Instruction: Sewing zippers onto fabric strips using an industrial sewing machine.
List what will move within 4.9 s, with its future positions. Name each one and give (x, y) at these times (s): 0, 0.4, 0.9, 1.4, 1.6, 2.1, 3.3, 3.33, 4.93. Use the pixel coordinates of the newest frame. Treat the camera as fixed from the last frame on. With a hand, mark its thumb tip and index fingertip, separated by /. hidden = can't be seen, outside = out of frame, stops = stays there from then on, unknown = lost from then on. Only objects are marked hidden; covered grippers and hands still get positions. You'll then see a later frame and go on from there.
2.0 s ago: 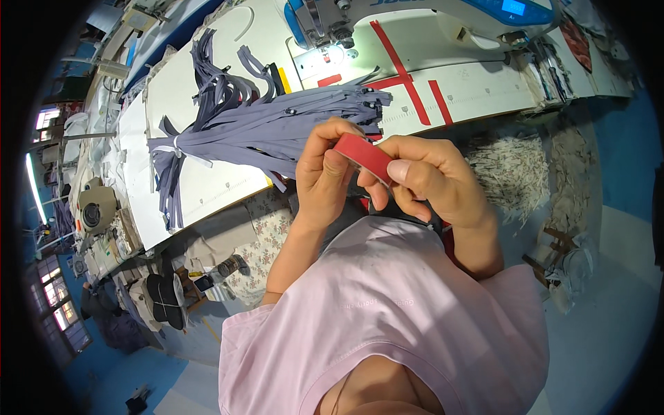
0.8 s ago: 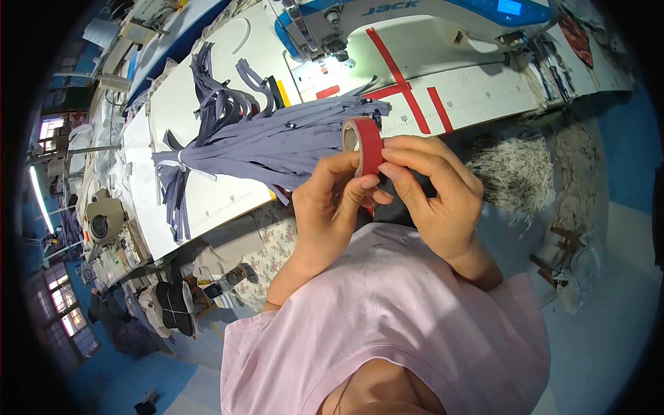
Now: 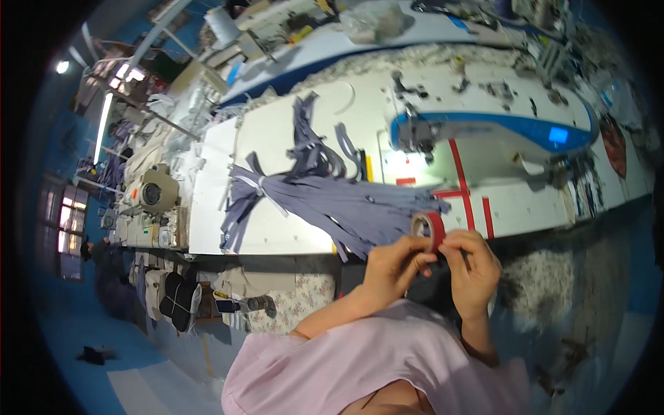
red tape roll: (427, 230) (425, 224) (419, 231) (415, 229) (409, 230) (412, 233) (430, 237) (434, 237) hidden
left hand: (429, 255)/(430, 244) (426, 248)/(422, 239) (422, 253)/(418, 246) (419, 252)/(413, 241) (416, 254)/(412, 242) (414, 255)/(417, 244) (426, 256)/(419, 246) (430, 256)/(423, 246) (437, 242)/(435, 239)
right hand: (445, 245)/(451, 240) (437, 238)/(446, 232) (434, 244)/(443, 240) (438, 242)/(443, 232) (437, 244)/(441, 242) (445, 246)/(447, 245) (439, 253)/(452, 252) (443, 254)/(455, 253) (586, 167)/(591, 171)

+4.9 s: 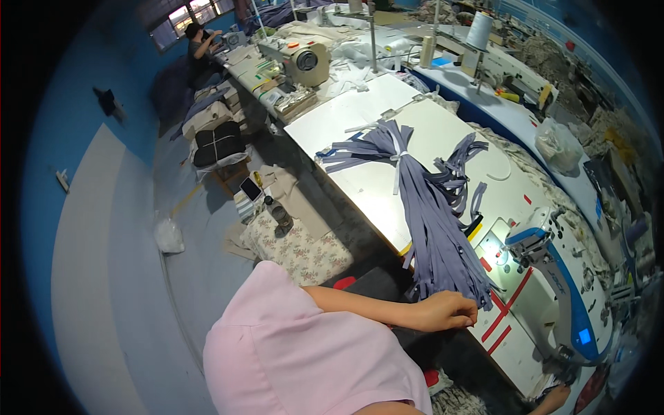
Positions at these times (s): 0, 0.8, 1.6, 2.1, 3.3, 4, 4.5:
red tape roll: hidden (467, 317) (465, 321) (522, 367) (576, 264) hidden hidden
dark thread snips: hidden (481, 340) (478, 342) (510, 385) hidden (538, 379) hidden
left hand: (471, 321)/(471, 319) (466, 317)/(473, 311) (461, 327)/(477, 308) (463, 339)/(484, 316) (443, 229)/(446, 219) (478, 270)/(485, 270) (483, 275)/(489, 273)
right hand: (564, 385)/(563, 390) (477, 340)/(482, 333) (472, 334)/(481, 331) (516, 370)/(513, 370) (555, 270)/(566, 268) (540, 368)/(546, 368) (492, 278)/(495, 277)

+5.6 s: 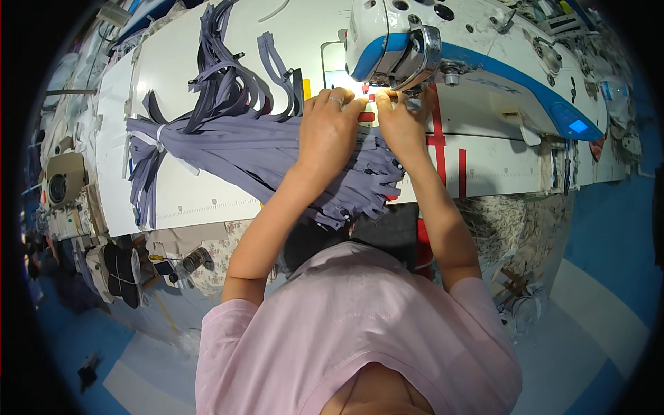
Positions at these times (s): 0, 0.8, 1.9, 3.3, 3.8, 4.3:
gray-purple zipper: hidden hidden hidden (356, 129) (375, 132) (377, 132)
left hand: (351, 115)/(362, 101) (355, 116)/(369, 100) (353, 128)/(360, 111) (332, 135)/(332, 128) (352, 128)/(351, 121) (370, 137)/(362, 126)
right hand: (381, 102)/(389, 96) (410, 97)/(410, 92) outside (406, 141)/(398, 131) (409, 145)/(407, 129) (408, 149)/(399, 131)

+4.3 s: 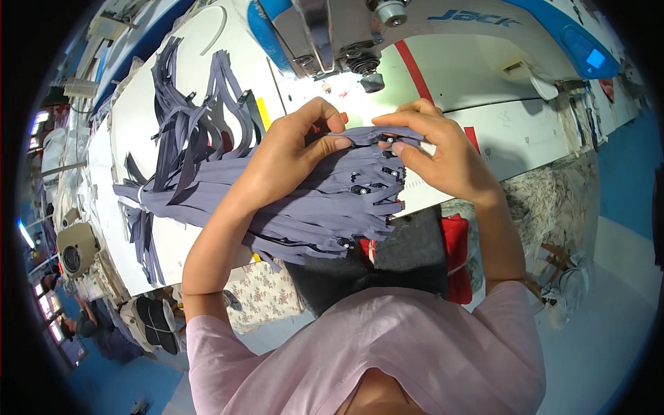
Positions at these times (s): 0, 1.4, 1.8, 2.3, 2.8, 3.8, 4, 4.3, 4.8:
gray-purple zipper: (355, 135) (321, 106) (325, 98) (324, 100) (322, 104) (297, 100) stops
left hand: (348, 143)/(335, 133) (318, 111)/(307, 105) (316, 105)/(311, 97) (318, 103)/(311, 96) (310, 101)/(304, 91) (306, 104)/(303, 85) stops
right hand: (400, 145)/(382, 126) (358, 95)/(367, 86) (350, 105)/(351, 87) (350, 97)/(350, 83) (364, 110)/(362, 99) (369, 104)/(358, 97) (364, 95)/(355, 87) (364, 94)/(351, 81) (363, 94)/(359, 93)

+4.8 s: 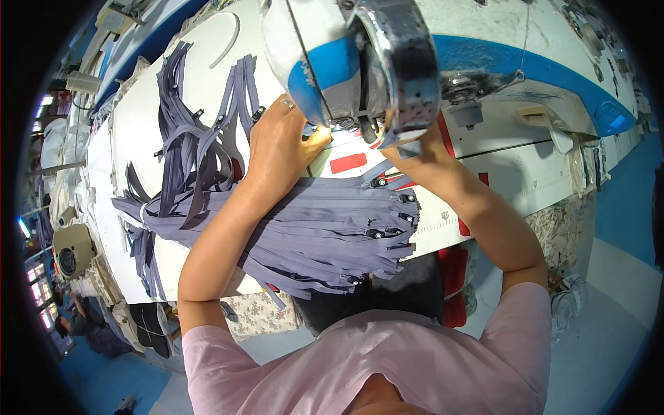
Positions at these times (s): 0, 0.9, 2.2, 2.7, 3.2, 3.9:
gray-purple zipper: (311, 130) (229, 124) (251, 116) stops
gray-purple zipper: hidden (353, 179) (352, 142) (353, 141) (354, 141) (345, 133)
left hand: (321, 133)/(314, 114) (217, 112)/(216, 99) (344, 149)/(342, 142) (347, 149)/(342, 143) (346, 148)/(338, 142) (336, 136)/(325, 133)
right hand: (382, 133)/(379, 131) (410, 175)/(414, 164) (383, 152)/(392, 137) (379, 155)/(393, 144) (375, 155)/(387, 143) (370, 144)/(376, 131)

